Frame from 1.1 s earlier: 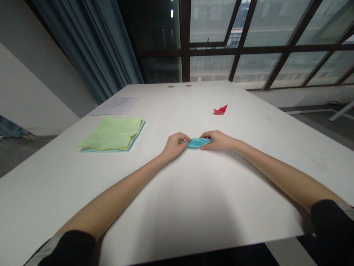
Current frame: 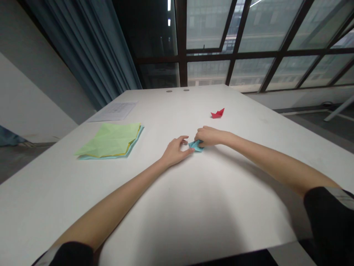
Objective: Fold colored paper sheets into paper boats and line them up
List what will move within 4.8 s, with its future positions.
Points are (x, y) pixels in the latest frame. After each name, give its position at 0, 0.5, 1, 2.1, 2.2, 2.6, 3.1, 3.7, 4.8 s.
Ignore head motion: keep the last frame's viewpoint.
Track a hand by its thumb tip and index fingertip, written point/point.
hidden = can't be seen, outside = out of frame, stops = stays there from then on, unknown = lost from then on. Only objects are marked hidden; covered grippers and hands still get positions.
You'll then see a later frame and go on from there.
light blue paper boat: (196, 146) (227, 116) stops
light green paper sheet: (111, 140) (111, 140) (111, 140) (111, 140) (111, 140) (103, 140) (96, 138) (165, 144) (191, 144)
left hand: (194, 149)/(189, 138) (192, 154)/(186, 141) (192, 153)/(186, 140) (163, 145)/(162, 136) (142, 138)/(139, 131) (118, 143)/(114, 142) (102, 126)/(102, 129) (171, 130)/(171, 134) (184, 151)/(182, 142)
right hand: (200, 143)/(199, 143) (230, 116)/(228, 117) (229, 116)/(225, 115) unknown

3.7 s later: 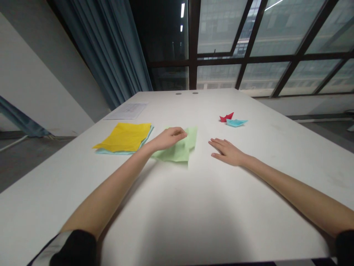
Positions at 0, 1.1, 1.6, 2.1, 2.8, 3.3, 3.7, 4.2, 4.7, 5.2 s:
light green paper sheet: (177, 147) (200, 149) (201, 149) (203, 150) (203, 156) (203, 156) (202, 157) (201, 157) (200, 157) (206, 158)
left hand: (186, 136)/(185, 138) (195, 154)/(193, 146) (183, 150)/(181, 141) (182, 148)/(183, 145) (177, 147)/(184, 148) (202, 157)/(201, 146) (196, 161)/(194, 148) (192, 161)/(190, 147) unknown

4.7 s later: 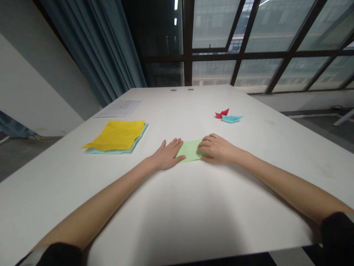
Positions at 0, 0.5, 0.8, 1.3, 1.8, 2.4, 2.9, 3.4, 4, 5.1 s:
light green paper sheet: (192, 150) (198, 149) (203, 149) (198, 147) (196, 144) (196, 147) (196, 152) (196, 152) (195, 151) (196, 146)
right hand: (202, 159)/(198, 154) (204, 145)/(203, 146) (214, 127)/(212, 129) (214, 143)/(219, 143) (214, 145)/(217, 141) (215, 143)/(214, 143) (209, 141)/(202, 138) (202, 162)/(196, 143) (212, 164)/(200, 148) (214, 137)/(215, 134)

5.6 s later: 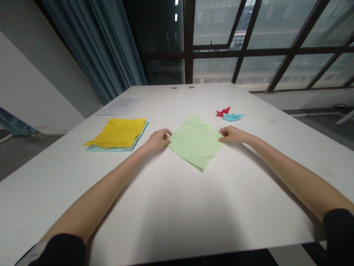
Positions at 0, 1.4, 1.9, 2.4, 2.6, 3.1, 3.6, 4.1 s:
light green paper sheet: (196, 141) (194, 148) (193, 149) (195, 145) (198, 141) stops
left hand: (169, 141)/(171, 136) (193, 153)/(188, 139) (190, 155)/(178, 136) (178, 131)/(176, 128) (186, 140)/(175, 127) (183, 154)/(180, 137) (171, 143)/(172, 135) (168, 140)/(171, 138)
right hand: (219, 140)/(220, 139) (198, 159)/(196, 138) (205, 161)/(198, 137) (204, 137)/(205, 139) (210, 127)/(212, 128) (214, 136)/(213, 128) (215, 139)/(212, 130) (216, 138)/(216, 136)

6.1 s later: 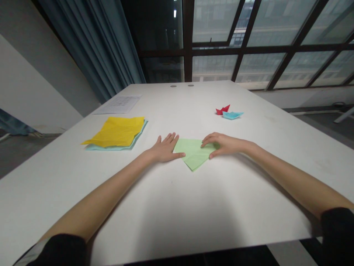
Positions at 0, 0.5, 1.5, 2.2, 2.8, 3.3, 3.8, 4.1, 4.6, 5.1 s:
light green paper sheet: (193, 151) (196, 140) (194, 136) (194, 137) (200, 154) (199, 134) (197, 135) (196, 138) (198, 146) (193, 139)
right hand: (210, 158)/(202, 148) (211, 127)/(211, 131) (208, 135)/(207, 128) (211, 129)/(209, 123) (210, 134)/(204, 124) (213, 125)/(213, 120) (208, 129)/(206, 125) (207, 128)/(205, 127) (204, 131)/(203, 130) (206, 129)/(201, 127)

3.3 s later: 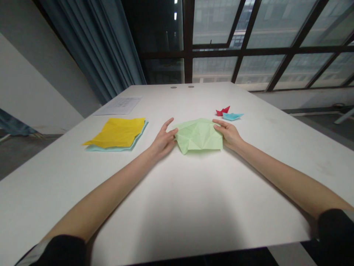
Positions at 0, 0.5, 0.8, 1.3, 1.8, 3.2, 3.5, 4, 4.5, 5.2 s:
light green paper sheet: (199, 135) (196, 137) (196, 139) (197, 148) (193, 141) stops
left hand: (179, 130)/(176, 120) (184, 133)/(184, 130) (187, 136)/(185, 133) (192, 141)/(189, 129) (187, 132)/(183, 133) (196, 151)/(196, 144) (189, 144)/(187, 143) (184, 141)/(184, 140) (184, 145)/(187, 145) (184, 141)/(185, 139)
right hand: (212, 126)/(213, 121) (207, 130)/(206, 126) (206, 130)/(205, 128) (203, 133)/(202, 131) (205, 131)/(200, 128) (200, 146)/(199, 144) (203, 143)/(201, 143) (206, 141)/(204, 136) (210, 142)/(204, 144) (201, 148)/(199, 145)

